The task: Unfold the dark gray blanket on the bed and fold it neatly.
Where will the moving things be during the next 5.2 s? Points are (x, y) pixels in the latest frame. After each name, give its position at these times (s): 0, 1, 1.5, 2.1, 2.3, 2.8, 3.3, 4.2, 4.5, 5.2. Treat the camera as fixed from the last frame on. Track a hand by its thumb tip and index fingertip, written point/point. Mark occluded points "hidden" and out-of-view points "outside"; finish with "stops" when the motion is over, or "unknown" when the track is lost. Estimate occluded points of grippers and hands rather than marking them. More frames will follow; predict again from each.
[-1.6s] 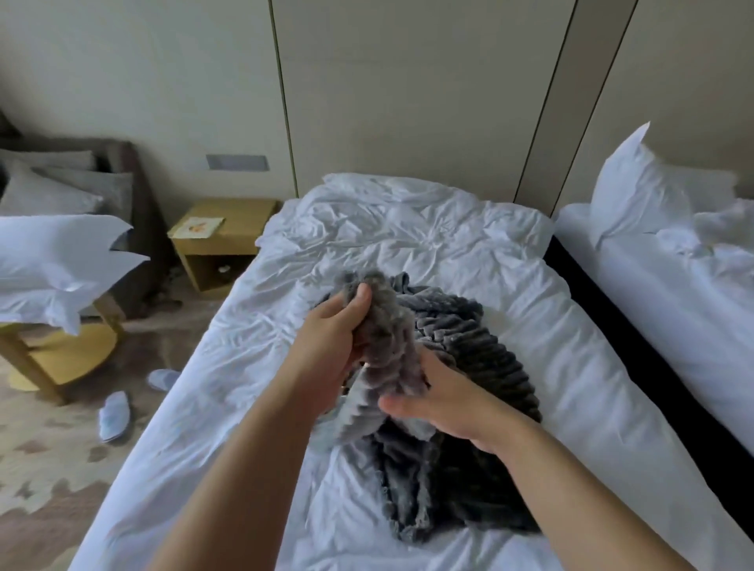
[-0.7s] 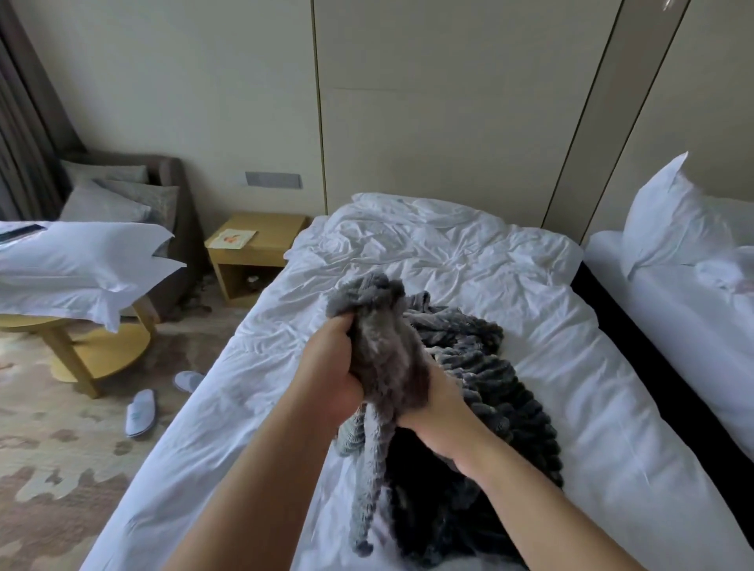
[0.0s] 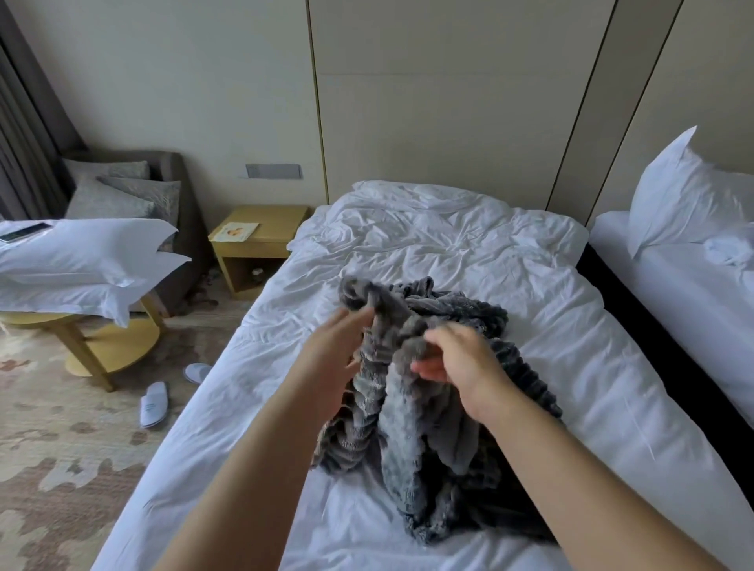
dark gray ribbed blanket: (430, 406) (448, 407) (436, 412) (443, 391) (434, 412) (434, 405) (434, 405) (430, 397) (415, 384) (388, 372)
left hand: (379, 303)/(377, 310) (379, 303)/(421, 310) (436, 367)/(397, 283) (378, 404)/(393, 396) (376, 381)/(398, 381) (347, 368)/(368, 358) (310, 390)/(331, 366) (376, 369)/(395, 382) (325, 336)/(338, 332) (322, 293)/(323, 288)
right hand: (425, 335)/(414, 343) (404, 396)/(395, 369) (428, 354)/(424, 366) (419, 425)/(385, 414) (445, 385)/(438, 365) (434, 395)/(435, 398) (433, 529)/(439, 529) (397, 442)/(390, 473) (467, 392)/(462, 386) (467, 324)/(462, 310)

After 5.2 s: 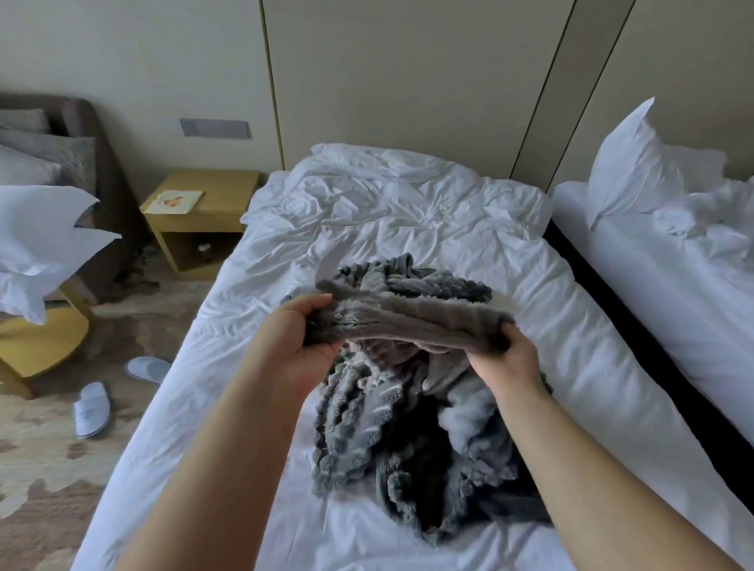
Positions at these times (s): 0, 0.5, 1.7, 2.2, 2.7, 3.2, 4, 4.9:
dark gray ribbed blanket: (418, 389) (426, 386) (505, 317) (515, 390) (477, 371) (546, 301) (511, 369) (471, 380)
left hand: (338, 301)/(340, 295) (322, 296)/(289, 292) (401, 265)/(400, 240) (473, 282)/(475, 300) (414, 236)/(425, 229) (430, 227)/(419, 223) (503, 299)/(500, 314) (403, 395)/(391, 405)
right hand: (493, 321)/(486, 305) (482, 363)/(479, 355) (667, 145)/(645, 137) (500, 278)/(497, 255) (489, 417)/(481, 398) (720, 113)/(713, 86) (526, 323)/(519, 295) (565, 415)/(561, 417)

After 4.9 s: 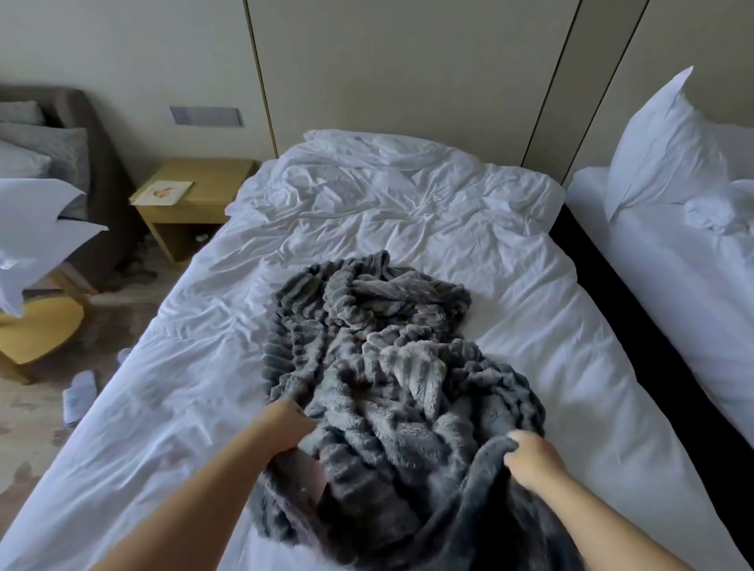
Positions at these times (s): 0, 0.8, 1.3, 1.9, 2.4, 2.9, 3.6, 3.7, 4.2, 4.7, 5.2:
dark gray ribbed blanket: (401, 412) (388, 399) (383, 393) (374, 477) (384, 56) outside (377, 299) (372, 300) (384, 287) (403, 307) (370, 295)

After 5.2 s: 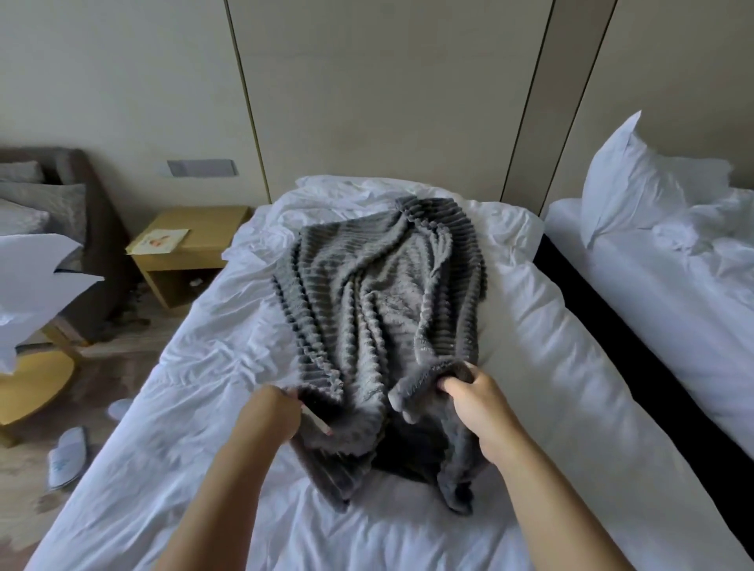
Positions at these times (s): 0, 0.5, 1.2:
dark gray ribbed blanket: (383, 330) (389, 325) (379, 315)
left hand: (291, 388)/(290, 405) (345, 344)/(369, 355) (379, 382)/(389, 355)
right hand: (438, 378)/(432, 370) (433, 363)/(434, 369) (376, 364)/(369, 380)

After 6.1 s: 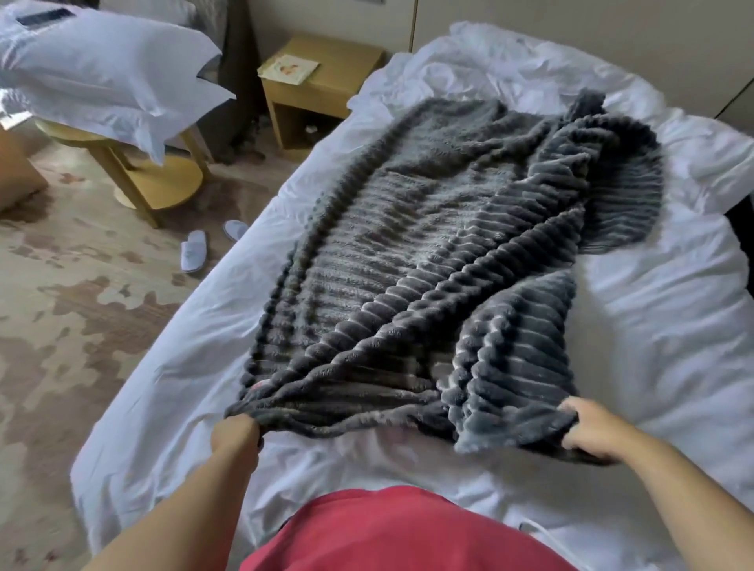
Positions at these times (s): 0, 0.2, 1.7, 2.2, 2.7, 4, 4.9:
dark gray ribbed blanket: (442, 277) (446, 283) hidden hidden (493, 366) (424, 428) (432, 338)
right hand: (564, 435)/(560, 420) (644, 456)/(652, 449) unknown

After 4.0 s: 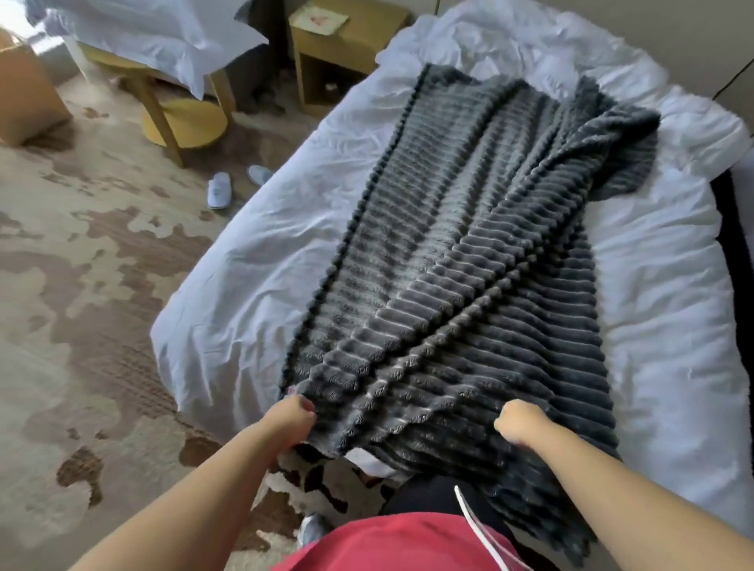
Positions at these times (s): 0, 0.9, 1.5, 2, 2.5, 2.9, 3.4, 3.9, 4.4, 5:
dark gray ribbed blanket: (465, 277) (458, 248) (425, 213) (443, 222) (443, 260) (497, 225) (502, 231) (476, 251) (465, 280) (461, 251)
left hand: (304, 415)/(309, 421) (411, 311)/(397, 319) (324, 271)/(325, 271) (375, 228)/(370, 240) (367, 238)/(361, 250) (387, 181)/(387, 197) (384, 193)/(384, 216) (350, 269)/(351, 276) (317, 335)/(308, 333) (392, 274)/(389, 274)
right hand: (505, 425)/(507, 436) (444, 282)/(450, 288) (343, 233)/(354, 229) (421, 252)/(414, 254) (522, 328)/(551, 348) (608, 278)/(601, 298) (639, 274)/(620, 288) (574, 381)/(576, 382) (558, 405)/(565, 401) (496, 276)/(495, 275)

